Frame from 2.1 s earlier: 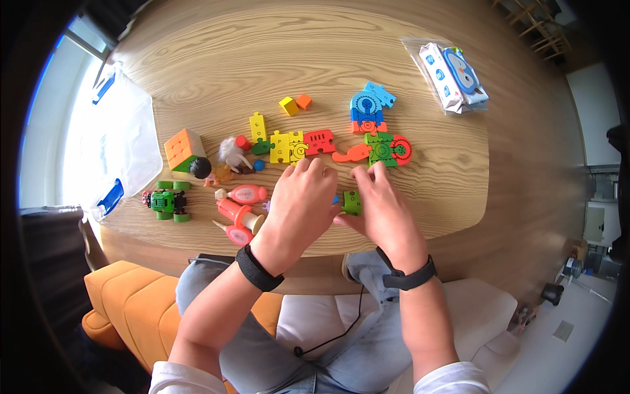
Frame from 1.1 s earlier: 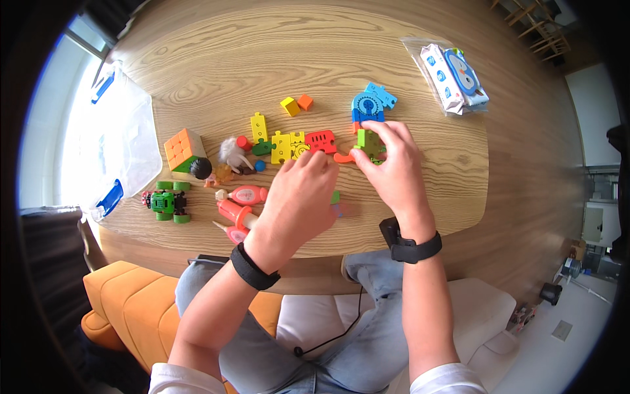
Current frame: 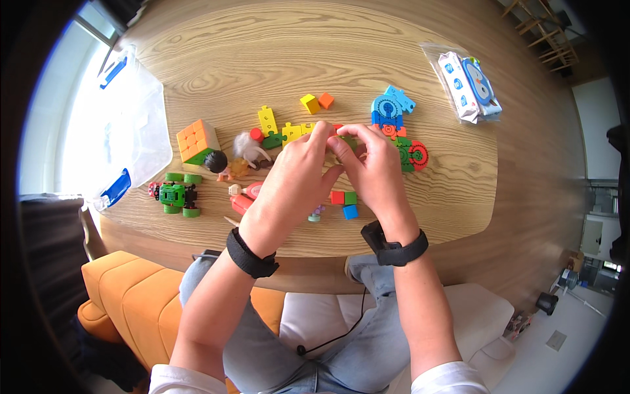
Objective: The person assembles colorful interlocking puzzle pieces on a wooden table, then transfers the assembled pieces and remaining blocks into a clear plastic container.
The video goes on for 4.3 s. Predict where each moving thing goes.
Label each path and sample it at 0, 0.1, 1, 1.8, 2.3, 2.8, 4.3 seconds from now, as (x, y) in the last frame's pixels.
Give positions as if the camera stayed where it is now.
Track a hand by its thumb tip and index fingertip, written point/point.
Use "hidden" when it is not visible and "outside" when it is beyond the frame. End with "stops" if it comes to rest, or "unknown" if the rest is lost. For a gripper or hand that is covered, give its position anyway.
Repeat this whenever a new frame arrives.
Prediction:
light green puzzle piece: (346, 145) (340, 147) (334, 155) stops
left hand: (335, 167)/(332, 139) (332, 163)/(330, 140) (320, 167)/(322, 147) (318, 172)/(321, 155) (315, 179)/(322, 159) (341, 231)/(351, 211) (331, 200)/(338, 189)
right hand: (332, 144)/(340, 134) (334, 149)/(339, 136) (340, 168)/(340, 145) (353, 161)/(341, 145) (362, 164)/(360, 149) (356, 217)/(365, 190) (344, 203)/(352, 184)

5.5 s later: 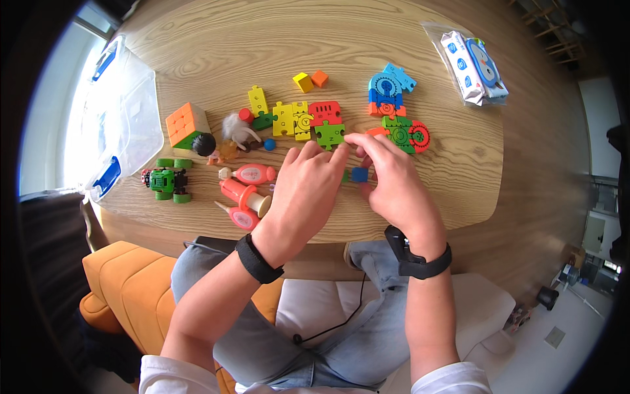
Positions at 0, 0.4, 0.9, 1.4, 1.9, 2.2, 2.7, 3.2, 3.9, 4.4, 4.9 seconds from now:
blue cube: (359, 174) (343, 175) (343, 176) hidden hidden hidden hidden hidden hidden hidden hidden
red cube: hidden hidden (320, 168) (345, 173) (349, 176) (352, 176) hidden hidden hidden hidden (331, 171)
orange cube: (320, 78) (320, 78) (320, 78) (320, 78) (320, 78) (320, 78) (320, 78) (320, 78) (333, 76) (359, 122) (334, 178)
left hand: (329, 189)/(340, 151) (313, 182)/(325, 141) (314, 175)/(322, 130) (342, 185)/(354, 125) (342, 186)/(356, 130) (343, 186)/(356, 141) (336, 182)/(341, 178) (335, 186)/(332, 181) (335, 183)/(336, 173) (329, 181)/(336, 147) (316, 180)/(321, 134)
right hand: (365, 181)/(350, 143) (348, 182)/(337, 144) (348, 180)/(338, 139) (341, 174)/(345, 139) (346, 185)/(356, 124) (369, 137)/(370, 109) (327, 99)/(335, 82) (316, 103)/(323, 87) (328, 94)/(331, 78) (359, 129)/(364, 106) (338, 190)/(329, 166)

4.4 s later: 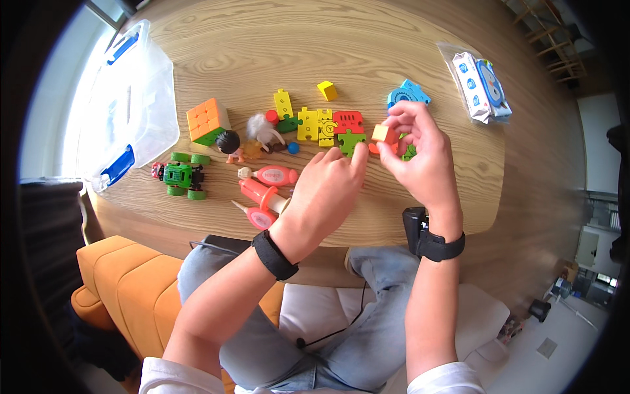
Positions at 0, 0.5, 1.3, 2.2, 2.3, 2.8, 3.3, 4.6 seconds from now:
orange cube: (383, 134) (358, 184) (356, 183) (360, 178) stops
yellow cube: (327, 91) (327, 91) (327, 91) (327, 91) (327, 91) (327, 91) (327, 91) (371, 100)
clear plastic container with blue latches: (132, 103) (132, 103) (132, 103) (132, 103) (132, 103) (127, 103) (140, 91) (159, 74)
left hand: (344, 188)/(354, 156) (332, 186)/(341, 142) (332, 185)/(344, 145) (323, 186)/(320, 135) (277, 144)/(259, 94) (155, 101)/(132, 88) (140, 121)/(144, 107) (283, 150)/(291, 142)
right hand: (380, 140)/(387, 119) (357, 196)/(352, 173) (358, 192)/(356, 176) (352, 194)/(350, 164) (356, 196)/(353, 163) (392, 163)/(386, 142) (360, 97)/(361, 88) (375, 110)/(373, 97)

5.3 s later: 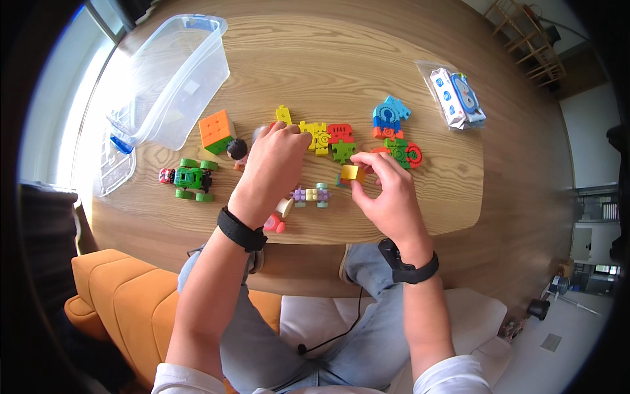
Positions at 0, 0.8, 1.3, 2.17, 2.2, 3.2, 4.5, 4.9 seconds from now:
clear plastic container with blue latches: (172, 84) (174, 82) (179, 78) (295, 46) (297, 47) (305, 52) stops
left hand: (293, 158)/(303, 145) (139, 124)/(116, 141) (135, 121)/(128, 129) (225, 73)/(223, 79) (226, 73)/(224, 78) (240, 65)/(222, 63) (346, 192)/(366, 162) (344, 189)/(361, 162)
right hand: (356, 183)/(356, 160) (383, 162)/(390, 135) (389, 137)/(388, 126) (378, 119)/(389, 70) (377, 119)/(388, 71) (398, 115)/(376, 91) (346, 197)/(354, 164) (343, 192)/(345, 167)

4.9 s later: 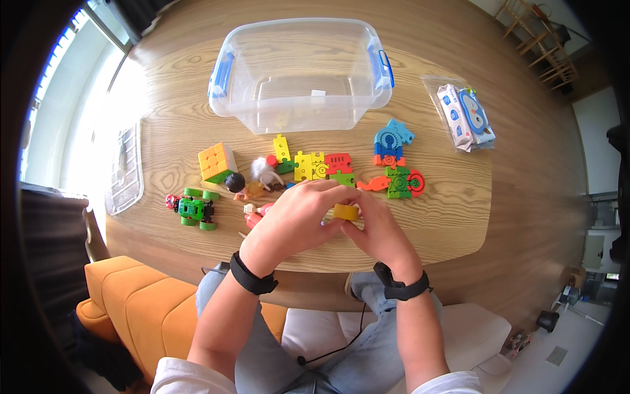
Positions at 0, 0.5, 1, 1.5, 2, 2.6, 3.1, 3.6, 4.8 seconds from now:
orange cube: hidden (342, 213) (339, 212) (336, 214) (327, 211) (335, 214) (342, 212) (343, 209) hidden
yellow cube: (345, 212) (279, 127) (264, 81) (262, 88) (260, 94) (259, 88) (265, 85) stops
left hand: (339, 223)/(356, 197) (271, 143)/(275, 113) (252, 91)/(256, 75) (242, 97)/(246, 97) (249, 98)/(251, 89) (247, 90)/(253, 76) (297, 99)/(308, 77) (329, 221)/(334, 198) (276, 78)/(277, 64)
right hand: (340, 223)/(343, 198) (330, 219)/(342, 205) (324, 219)/(336, 205) (322, 219)/(333, 207) (314, 217)/(325, 204) (326, 219)/(327, 203) (333, 215)/(337, 205) (326, 218)/(330, 202) (343, 219)/(346, 208)

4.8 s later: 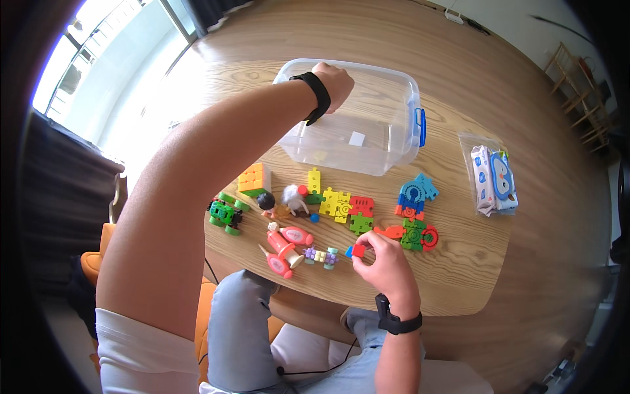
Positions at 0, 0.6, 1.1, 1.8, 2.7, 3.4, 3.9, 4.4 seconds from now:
red cube: (358, 250) (356, 251) (354, 249) (354, 255) hidden (332, 98) (333, 116) (333, 118)
left hand: (324, 112)/(327, 99) (321, 118)/(325, 108) (328, 111)/(327, 101) (349, 257)/(363, 243) (339, 252)/(346, 246) (327, 106)/(330, 97) (324, 116)/(330, 108) (328, 115)/(331, 107)

